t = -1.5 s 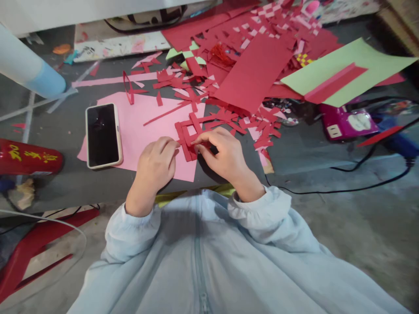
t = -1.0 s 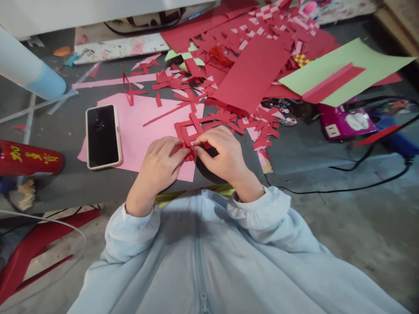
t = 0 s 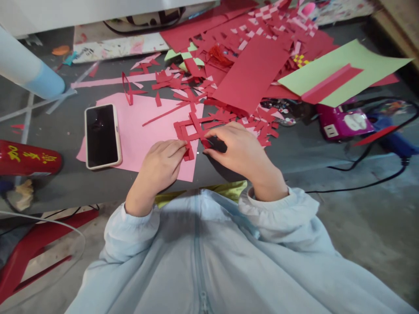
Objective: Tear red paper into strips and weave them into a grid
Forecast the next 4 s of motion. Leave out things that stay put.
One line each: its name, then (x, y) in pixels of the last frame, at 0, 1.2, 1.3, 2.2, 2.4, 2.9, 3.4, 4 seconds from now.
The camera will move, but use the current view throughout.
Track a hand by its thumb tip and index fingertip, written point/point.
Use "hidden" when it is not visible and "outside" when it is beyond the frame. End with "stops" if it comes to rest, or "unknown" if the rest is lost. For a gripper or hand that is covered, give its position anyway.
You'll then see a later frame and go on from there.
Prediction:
folded red paper strip: (204, 141) (199, 137) (198, 136) (196, 137) (196, 137) (196, 134) (196, 135) hidden
left hand: (180, 157)/(188, 150) (180, 157)/(189, 152) (180, 157)/(189, 151) (168, 151)/(176, 150) (167, 152)/(176, 148) (169, 152)/(177, 145) stops
right hand: (206, 149)/(205, 142) (203, 147)/(199, 149) (203, 148)/(198, 150) (205, 151)/(197, 151) (206, 151)/(197, 152) (205, 146)/(198, 147) (208, 126)/(206, 131) (194, 118)/(193, 120)

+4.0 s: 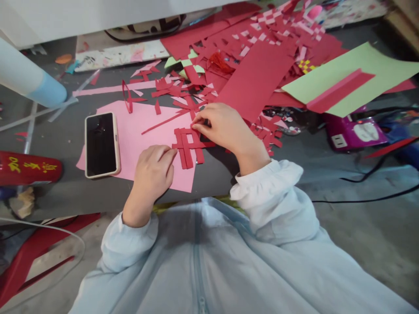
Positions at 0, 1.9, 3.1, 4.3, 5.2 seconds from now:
woven red paper strip grid: (187, 144) (185, 137) (174, 124) (183, 118) (184, 116)
left hand: (168, 161)/(177, 152) (189, 127)/(185, 133) (184, 114)/(182, 122) (199, 131)/(194, 136) (199, 130)/(197, 134)
right hand: (195, 126)/(194, 127) (190, 116)/(193, 121) (185, 124)/(188, 127) (199, 97)/(202, 114) (207, 86)/(204, 121)

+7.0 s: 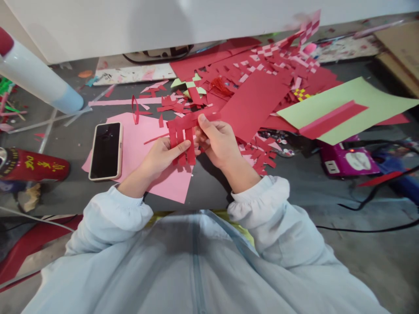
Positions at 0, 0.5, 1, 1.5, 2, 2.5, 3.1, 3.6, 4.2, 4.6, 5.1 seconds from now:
woven red paper strip grid: (183, 135) (190, 141) (184, 148) (185, 144) (182, 147) (171, 153) (168, 155) (183, 140) (174, 157) (169, 153) (169, 153)
folded red paper strip: hidden hidden hidden hidden hidden hidden hidden hidden (182, 151) (173, 163) (81, 130)
left hand: (193, 141)/(194, 151) (185, 136)/(184, 145) (181, 143)/(173, 143) (179, 138)/(173, 140) (176, 136)/(171, 138) (171, 137)/(167, 136) (150, 133)/(145, 125) (186, 157)/(184, 151) (168, 151)/(166, 142) (160, 156)/(159, 165) (123, 133)/(134, 137)
right hand: (198, 114)/(203, 139) (200, 116)/(205, 130) (189, 128)/(197, 138) (179, 139)/(185, 141) (178, 142)/(180, 147) (177, 151)/(187, 161) (177, 148)/(187, 156) (186, 126)/(185, 142) (181, 155)/(187, 162) (176, 168)/(170, 156) (178, 170)/(168, 171)

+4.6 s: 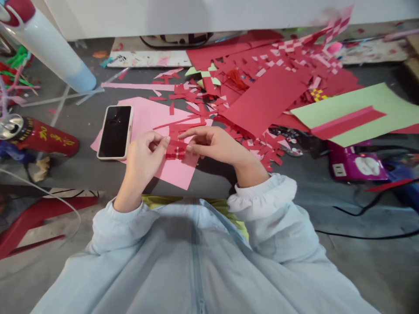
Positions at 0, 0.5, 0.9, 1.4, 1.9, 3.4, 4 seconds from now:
folded red paper strip: (179, 147) (94, 103) (103, 115) (93, 115) (63, 117) (240, 88) (260, 110)
left hand: (168, 139)/(165, 148) (134, 112)/(144, 117) (136, 103)/(156, 112) (128, 109)/(145, 114) (120, 100)/(142, 94) (185, 99)/(187, 112) (214, 114)/(210, 117)
right hand: (183, 152)/(177, 141) (187, 150)/(176, 152) (186, 159)/(166, 144) (184, 161)/(165, 150) (183, 156)/(168, 143) (186, 154)/(177, 137) (185, 157)/(186, 151)

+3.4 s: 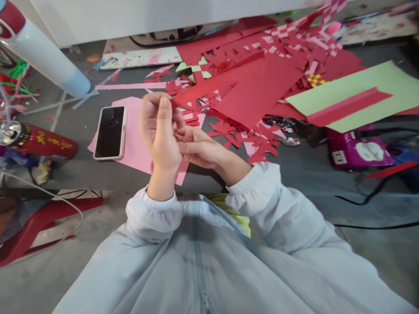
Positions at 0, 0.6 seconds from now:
folded red paper strip: (216, 80) (237, 101)
left hand: (163, 96)/(169, 109) (191, 109)/(192, 112)
right hand: (173, 150)/(167, 134) (174, 153)/(175, 147)

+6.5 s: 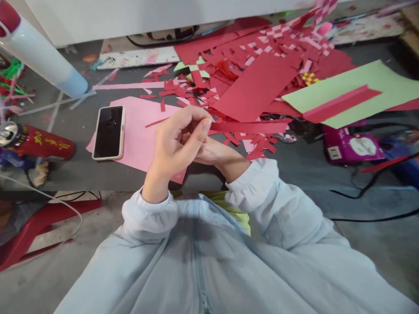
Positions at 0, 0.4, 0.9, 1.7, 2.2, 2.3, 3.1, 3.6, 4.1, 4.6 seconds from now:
folded red paper strip: (247, 127) (199, 120) (171, 135) (170, 139) (176, 121) (178, 120) (189, 133) (188, 136) (191, 147) (186, 151)
left hand: (213, 123)/(209, 132) (168, 117)/(167, 127) (149, 137)/(147, 141) (150, 139)/(150, 144) (153, 140)/(151, 153) (156, 142)/(151, 156) (175, 161)/(171, 150) (175, 159)/(172, 152) (168, 148)/(170, 151) (170, 148)/(171, 149)
right hand: (171, 158)/(187, 151) (170, 139)/(178, 138) (174, 122)/(176, 130) (173, 138)/(175, 136) (180, 121)/(189, 126) (181, 119)/(191, 125) (190, 133)/(202, 136) (190, 134)/(201, 138) (190, 148)/(200, 148) (183, 150)/(191, 151)

